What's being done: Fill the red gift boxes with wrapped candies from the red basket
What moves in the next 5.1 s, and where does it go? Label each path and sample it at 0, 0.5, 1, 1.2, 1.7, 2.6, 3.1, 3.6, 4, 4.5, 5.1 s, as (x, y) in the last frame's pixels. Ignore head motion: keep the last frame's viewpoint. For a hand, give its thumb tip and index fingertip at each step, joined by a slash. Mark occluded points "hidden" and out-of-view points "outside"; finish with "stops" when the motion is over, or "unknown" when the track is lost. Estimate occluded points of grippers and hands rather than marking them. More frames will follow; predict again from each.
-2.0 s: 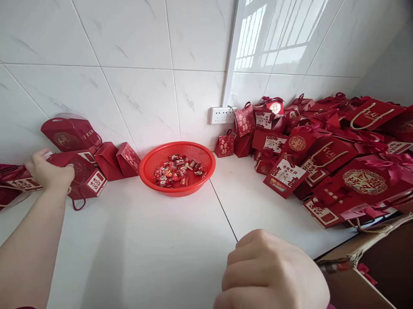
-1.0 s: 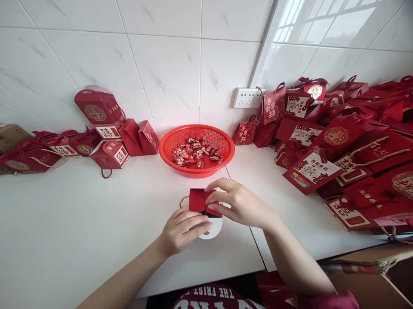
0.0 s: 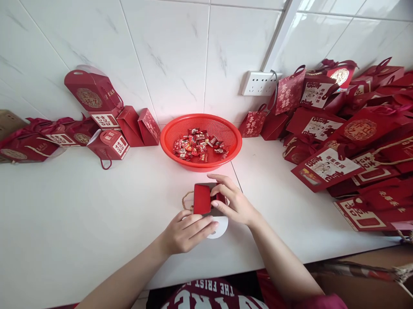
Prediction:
red gift box with white inner flaps and rope handle: (208, 204) (209, 202) (204, 196) (201, 197) (204, 197) (207, 207) (202, 206) (198, 200) (192, 198) (190, 196) (194, 200)
dark red candy packet with gold lettering and cream emblem: hidden (211, 195) (207, 193) (201, 193) (203, 195) (204, 203) (201, 202) (192, 195) (188, 203) (186, 203) (191, 201)
left hand: (210, 228)/(217, 225) (203, 218)/(212, 217) (202, 227)/(205, 201) (191, 209)/(193, 185) (198, 213)/(194, 199) (200, 223)/(194, 203) (197, 221)/(191, 181) (200, 217)/(185, 179) (200, 214)/(186, 179) (198, 213)/(185, 178) (198, 218)/(186, 180)
right hand: (213, 202)/(212, 198) (230, 194)/(230, 190) (220, 200)/(215, 199) (220, 206)/(214, 204) (219, 201)/(217, 171) (218, 191)/(210, 193) (216, 188)/(208, 188) (205, 189)/(198, 187) (196, 201)/(186, 190) unknown

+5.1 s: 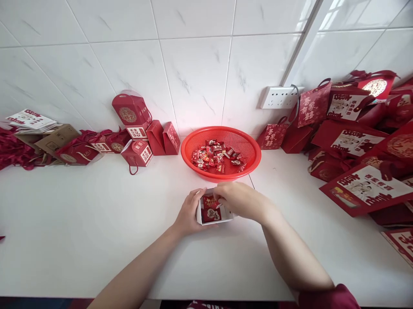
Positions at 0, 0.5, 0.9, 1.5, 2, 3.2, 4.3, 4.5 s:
red gift box with white inner flaps and rope handle: (214, 209) (221, 212) stops
bright red candy packet with round white label: hidden (221, 191) (219, 186) (216, 183) (215, 176) (217, 193) stops
left hand: (216, 228)/(206, 188) (200, 206)/(202, 183) (228, 192)/(225, 185) (220, 183)/(215, 191) (217, 177)/(215, 185) (216, 188)/(202, 202) (218, 190)/(220, 200) (218, 191)/(219, 201)
right hand: (225, 197)/(223, 204) (232, 184)/(233, 192) (231, 176)/(232, 182) (217, 182)/(217, 194) (217, 181)/(220, 190) (222, 185)/(235, 196) stops

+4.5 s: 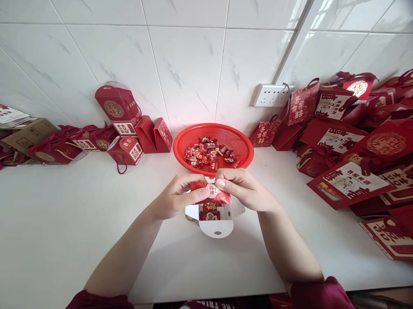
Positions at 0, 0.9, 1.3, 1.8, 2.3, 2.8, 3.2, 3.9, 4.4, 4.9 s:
bright red candy packet with round white label: (211, 191) (213, 188) (210, 181) (210, 179) (210, 180) (212, 175) (207, 173) (208, 180) (212, 192) (213, 182)
left hand: (211, 190)/(213, 201) (210, 188)/(210, 194) (209, 185)/(213, 183) (207, 184)/(209, 175) (205, 184)/(209, 180) (208, 184)/(209, 168) (204, 171)/(211, 179) (210, 184)/(215, 183) (201, 201)/(206, 196) (208, 186)/(208, 183)
right hand: (216, 184)/(229, 196) (222, 173)/(232, 190) (218, 182)/(220, 180) (217, 183)/(212, 178) (216, 184)/(212, 181) (219, 182)/(214, 179) (212, 183)/(208, 177) (219, 182)/(209, 177) (221, 189)/(222, 193) (225, 177)/(220, 177)

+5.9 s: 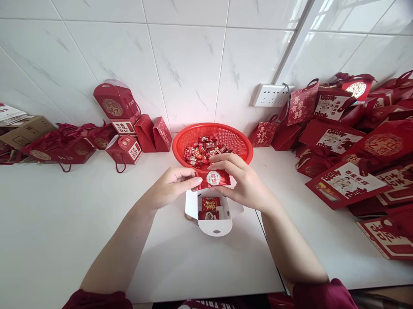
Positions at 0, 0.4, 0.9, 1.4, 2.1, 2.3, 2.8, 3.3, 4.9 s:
red gift box with white inner flaps and rope handle: (214, 209) (214, 209) (214, 209) (215, 208) (217, 219) (215, 218) (207, 214) (210, 209) (204, 206)
bright red candy packet with round white label: (213, 179) (213, 181) (213, 183) (234, 168) (233, 203) (226, 205) (234, 185) (224, 196) (210, 215)
dark red candy packet with gold lettering and cream emblem: (209, 209) (209, 209) (209, 209) (209, 209) (214, 223) (213, 221) (202, 206) (205, 202) (226, 161)
left hand: (204, 178)/(201, 189) (204, 178)/(200, 189) (203, 179)/(199, 190) (202, 188)/(196, 185) (204, 206)/(203, 188) (202, 204)/(200, 201) (198, 193)/(187, 195) (202, 185)/(188, 191) (193, 186)/(179, 189)
right hand: (212, 187)/(209, 171) (212, 188)/(208, 177) (211, 192)/(206, 167) (237, 169)/(226, 158) (235, 193)/(226, 196) (225, 202)/(218, 209) (242, 176)/(238, 177) (224, 187)/(219, 194) (230, 159)/(225, 159)

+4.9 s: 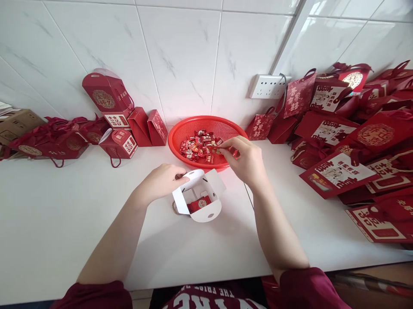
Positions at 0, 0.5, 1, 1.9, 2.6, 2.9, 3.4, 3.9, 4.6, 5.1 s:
dark red candy packet with gold lettering and cream emblem: (219, 153) hidden hidden hidden hidden (203, 189) (208, 173) (206, 175) (204, 171) (204, 166)
left hand: (188, 179)/(173, 181) (197, 178)/(185, 189) (195, 178)/(182, 186) (195, 180)/(183, 187) (194, 179)/(182, 187) (197, 174)/(198, 173) (203, 178)/(203, 172) (200, 179)/(201, 177) (198, 172)/(194, 178) (195, 166)/(194, 173)
right hand: (224, 151)/(219, 151) (203, 199)/(197, 204) unknown

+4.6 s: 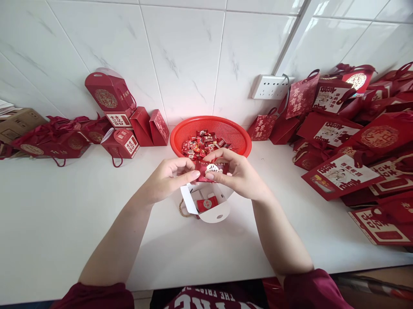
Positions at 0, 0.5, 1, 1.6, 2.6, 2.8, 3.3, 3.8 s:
red gift box with white inner flaps and rope handle: (206, 200) (206, 200) (206, 200) (206, 200) (212, 199) (214, 196) (208, 196) (208, 198)
bright red candy packet with round white label: (207, 204) (207, 204) (207, 204) (207, 204) (207, 199) (210, 189) (203, 191) hidden
dark red candy packet with gold lettering and cream emblem: (208, 172) (208, 166) (210, 167) (208, 164) (220, 157) stops
left hand: (202, 173)/(198, 179) (199, 167)/(197, 173) (201, 169)/(199, 176) (197, 165)/(196, 174) (198, 194)/(212, 187) (197, 191)/(216, 181) (193, 193)/(213, 183) (193, 193)/(209, 181)
right hand: (207, 175)/(206, 161) (207, 174)/(205, 161) (211, 173)/(207, 166) (212, 172)/(214, 137) (229, 160)/(221, 166) (230, 161)/(222, 165) (214, 189)/(209, 195) unknown

